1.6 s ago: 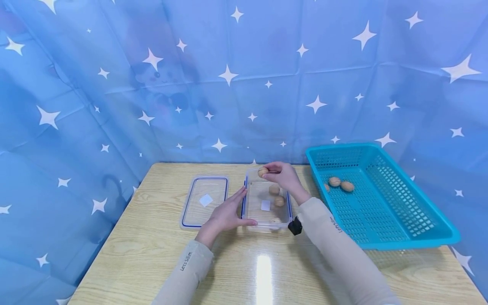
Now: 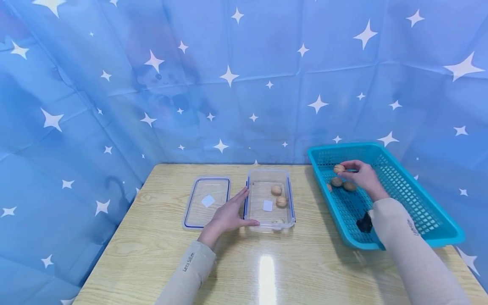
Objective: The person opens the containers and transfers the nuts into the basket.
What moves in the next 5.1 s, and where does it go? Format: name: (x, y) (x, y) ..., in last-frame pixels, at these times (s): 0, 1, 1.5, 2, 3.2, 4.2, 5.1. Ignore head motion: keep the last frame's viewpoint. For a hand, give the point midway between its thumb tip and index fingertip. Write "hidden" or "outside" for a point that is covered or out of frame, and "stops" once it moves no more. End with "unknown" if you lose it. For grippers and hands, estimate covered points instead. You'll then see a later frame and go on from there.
walnut: (339, 169) (337, 179) stops
walnut: (276, 190) (276, 190) (276, 190) (276, 190) (276, 190) (276, 190) (254, 198)
right hand: (346, 168) (344, 185) (345, 181) (346, 174) (304, 151) (278, 172) (259, 195)

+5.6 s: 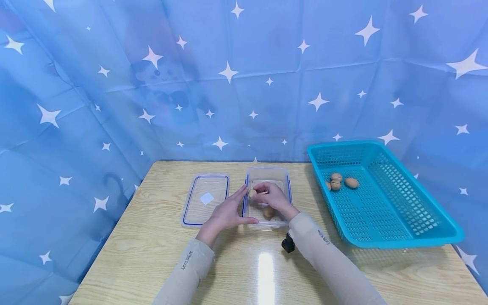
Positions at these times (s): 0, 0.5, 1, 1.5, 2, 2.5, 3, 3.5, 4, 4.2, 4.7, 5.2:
walnut: (252, 193) (253, 191) (262, 170) (292, 145) (327, 146) (339, 160) (344, 173) (345, 179) stops
right hand: (259, 192) (259, 190) (269, 169) (300, 144) (335, 144) (347, 159) (352, 171) (352, 178) stops

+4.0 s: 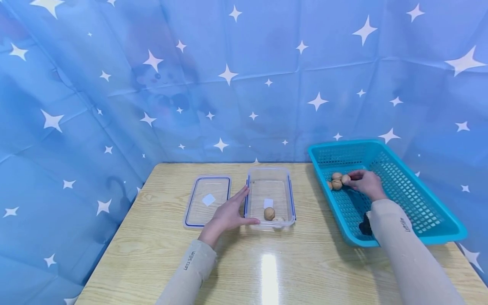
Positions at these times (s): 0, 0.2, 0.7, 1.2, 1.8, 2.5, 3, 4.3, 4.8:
right hand: (353, 178) (353, 179) (353, 180) (354, 179) (355, 174) (345, 161) (331, 157) (292, 169) (280, 182)

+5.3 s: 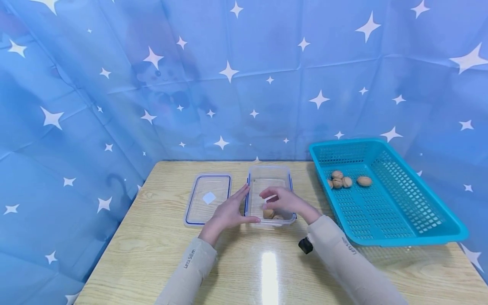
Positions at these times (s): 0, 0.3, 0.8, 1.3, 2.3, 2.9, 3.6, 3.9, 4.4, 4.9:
walnut: (268, 213) (261, 215) (259, 215) (256, 215) (262, 190) (290, 161) (332, 154) (337, 166) (336, 188) (339, 193)
right hand: (267, 201) (263, 213) (265, 216) (263, 215) (270, 189) (300, 159) (343, 153) (347, 164) (347, 187) (351, 177)

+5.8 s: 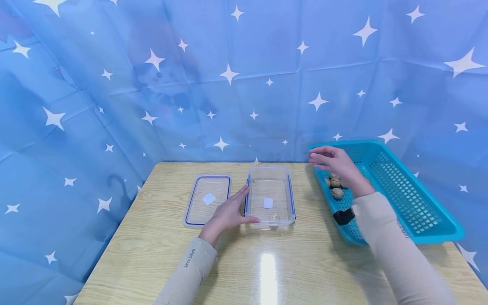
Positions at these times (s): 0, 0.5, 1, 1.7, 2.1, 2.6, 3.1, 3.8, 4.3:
pale walnut: (274, 218) (274, 218) (274, 218) (255, 215) (254, 215) (257, 197) (300, 156) (346, 169) (349, 189)
right hand: (317, 153) (289, 168) (269, 200) (260, 216) (260, 216) (263, 194) (307, 156) (353, 167) (357, 188)

